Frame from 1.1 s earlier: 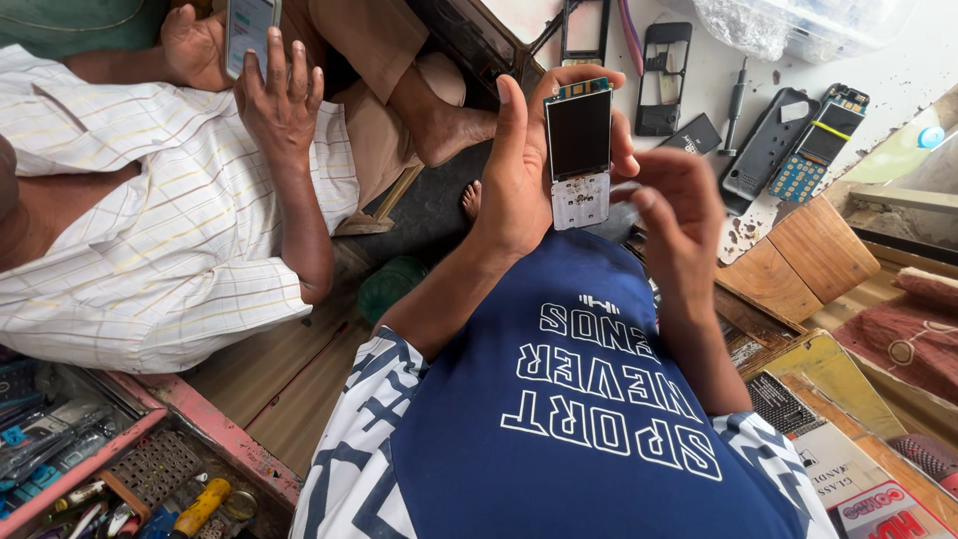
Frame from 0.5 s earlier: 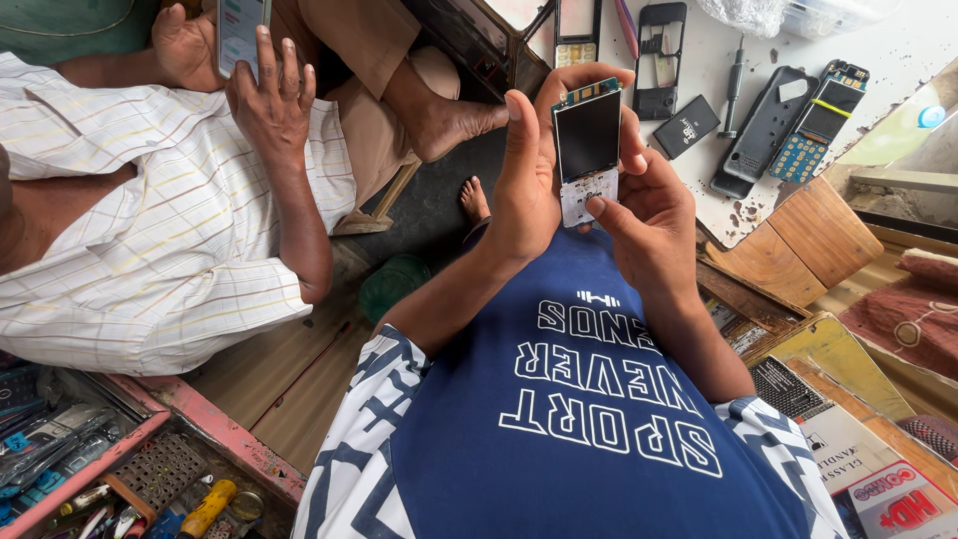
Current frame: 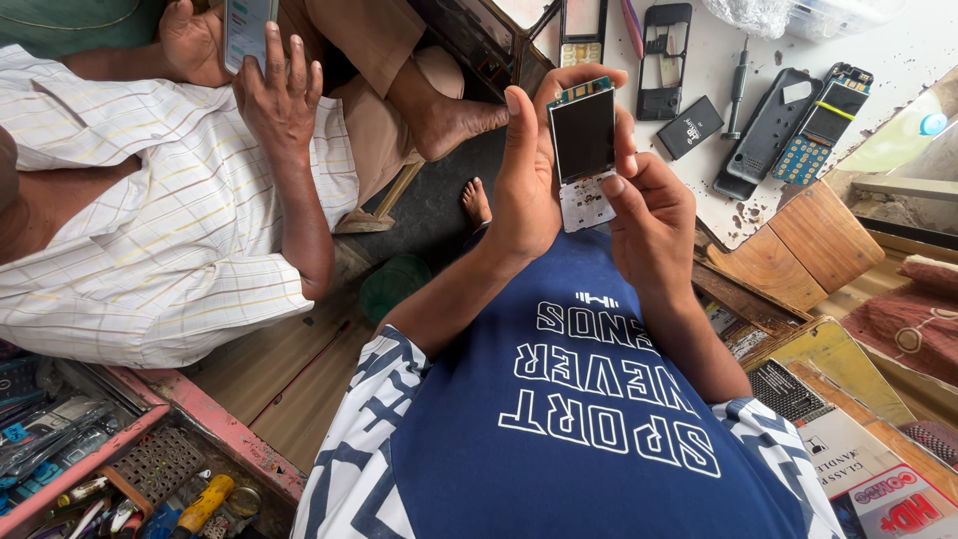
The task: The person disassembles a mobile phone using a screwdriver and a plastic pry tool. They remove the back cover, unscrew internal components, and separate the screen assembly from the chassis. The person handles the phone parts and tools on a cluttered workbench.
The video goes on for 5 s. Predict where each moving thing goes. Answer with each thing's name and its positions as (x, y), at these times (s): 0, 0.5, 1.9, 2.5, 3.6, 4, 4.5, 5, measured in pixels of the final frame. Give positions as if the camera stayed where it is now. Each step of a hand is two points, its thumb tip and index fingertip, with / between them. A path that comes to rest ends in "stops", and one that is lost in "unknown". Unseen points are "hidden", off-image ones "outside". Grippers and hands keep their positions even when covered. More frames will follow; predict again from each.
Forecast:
phone circuit board with screen: (584, 154) (514, 169) (285, 514) (377, 296) (444, 169) (451, 158) (440, 169) (442, 181)
yellow squeeze bottle with black nozzle: (204, 506) (204, 506) (181, 520) (480, 302) (542, 218) (545, 215) (604, 21) outside
left hand: (498, 91)/(612, 88) (419, 122)/(521, 99) outside/(245, 515) (315, 319)/(337, 266) (363, 147)/(429, 110) (372, 133)/(441, 99) (359, 141)/(429, 112) (361, 156)/(427, 125)
right hand: (617, 178)/(608, 172) (557, 260)/(549, 227) (240, 449)/(191, 457) (499, 298)/(490, 272) (544, 225)/(563, 197) (545, 226)/(569, 196) (592, 8)/outside unknown

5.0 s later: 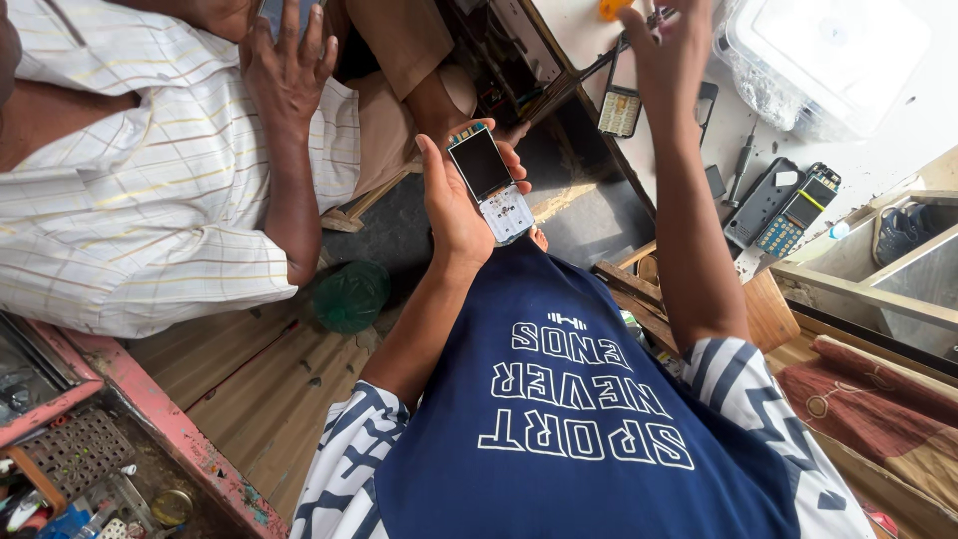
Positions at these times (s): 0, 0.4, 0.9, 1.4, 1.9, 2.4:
phone circuit board with screen: (489, 184) (494, 168) (501, 155) (508, 160) stops
pink toothbrush: (656, 22) (676, 46) (552, 218) (566, 212) (556, 224) (540, 247)
left hand: (414, 141)/(487, 126) (415, 125)/(493, 108) (430, 119)/(496, 96) (447, 134)/(497, 101) stops

